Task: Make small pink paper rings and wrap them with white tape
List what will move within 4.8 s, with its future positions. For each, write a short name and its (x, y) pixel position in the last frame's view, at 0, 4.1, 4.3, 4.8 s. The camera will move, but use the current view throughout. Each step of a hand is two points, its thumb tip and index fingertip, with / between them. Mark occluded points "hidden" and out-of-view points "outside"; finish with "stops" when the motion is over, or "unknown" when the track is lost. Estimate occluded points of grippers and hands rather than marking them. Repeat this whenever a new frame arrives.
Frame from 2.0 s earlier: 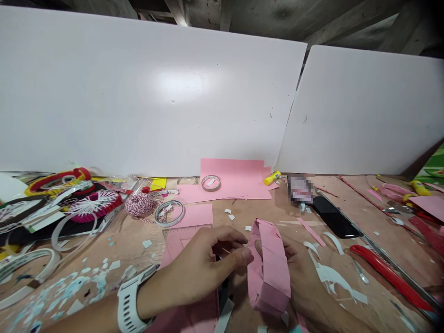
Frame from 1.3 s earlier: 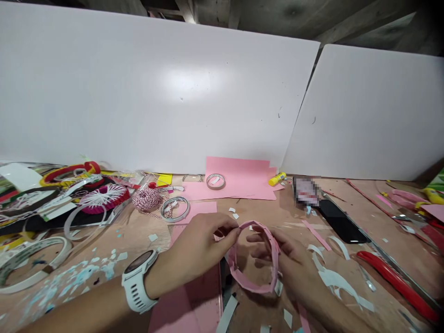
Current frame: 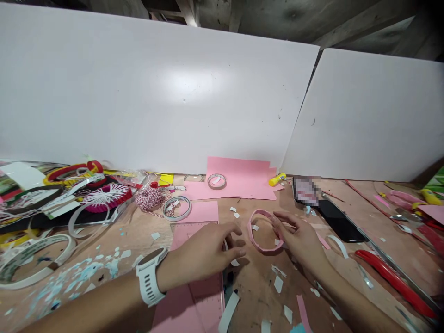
pink paper ring: (266, 231) (255, 227) stops
clear plastic set square: (206, 277) (206, 277) (159, 280) (160, 280)

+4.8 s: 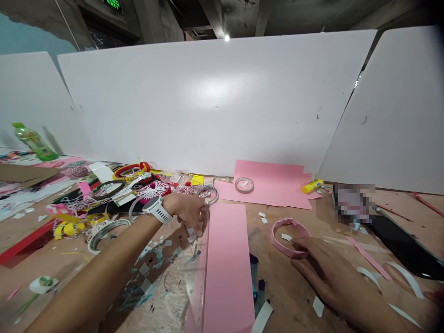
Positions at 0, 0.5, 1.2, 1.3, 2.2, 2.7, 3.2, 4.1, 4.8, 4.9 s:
pink paper ring: (291, 238) (291, 238) (291, 238) (291, 238) (291, 238) (300, 253) (303, 246) (312, 241) stops
clear plastic set square: (198, 273) (213, 263) (226, 183) (228, 186) (234, 282) stops
white tape roll: (207, 195) (207, 195) (207, 195) (207, 195) (207, 195) (207, 195) (212, 195) (264, 217) (294, 245) (298, 243)
left hand: (200, 238)/(198, 219) (220, 218)/(219, 209) (219, 167)/(215, 165) (217, 165)/(214, 162) (247, 236)/(242, 235) (246, 233)/(240, 231) (219, 203)/(211, 202) (250, 223)/(254, 222) (268, 255)/(283, 247) (271, 262)/(285, 248)
right hand: (301, 260)/(295, 252) (300, 260)/(294, 251) (300, 260)/(293, 253) (300, 261)/(293, 253) (298, 264)/(296, 262) (295, 272)/(310, 277) (295, 267)/(294, 261) (302, 253)/(296, 245) (309, 264)/(303, 233) (308, 267)/(304, 235)

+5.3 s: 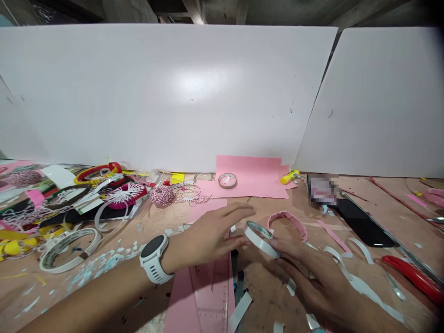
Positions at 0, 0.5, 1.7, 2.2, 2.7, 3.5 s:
white tape roll: (262, 240) (262, 237) (264, 250) (259, 253) (261, 246) (254, 239)
left hand: (248, 241)/(258, 216) (249, 218)/(254, 216) (258, 230)/(246, 253) (244, 215)/(255, 260) (268, 290)/(276, 277) (257, 263)/(270, 250)
right hand: (282, 264)/(272, 240) (283, 259)/(273, 227) (281, 256)/(273, 269) (274, 282)/(272, 276) (282, 305)/(281, 237) (277, 259)/(269, 254)

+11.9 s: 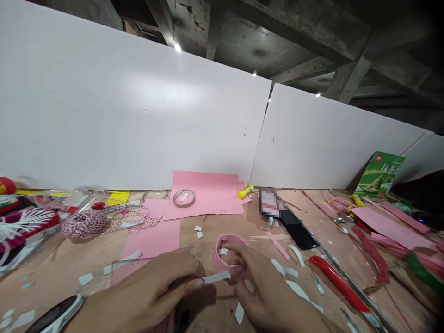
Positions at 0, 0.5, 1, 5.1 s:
pink paper ring: (232, 256) (228, 260) hidden (212, 260)
strip of white tape: (216, 277) (213, 280) (212, 293) (205, 292)
left hand: (199, 281)/(204, 284) (200, 279)/(196, 292) (202, 296)/(208, 306) (199, 303)/(192, 301)
right hand: (243, 282)/(224, 249) (236, 281)/(227, 264) unknown

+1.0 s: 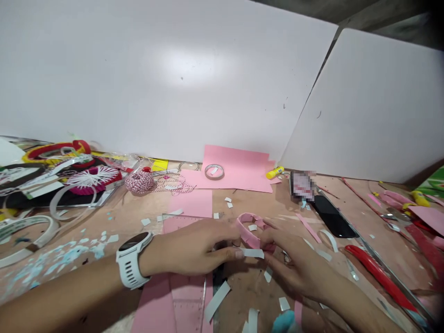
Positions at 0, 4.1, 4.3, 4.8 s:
strip of white tape: (253, 253) (243, 250) stops
left hand: (244, 253)/(248, 262) (239, 258)/(231, 255) (239, 254)/(234, 251) (239, 254)/(235, 251)

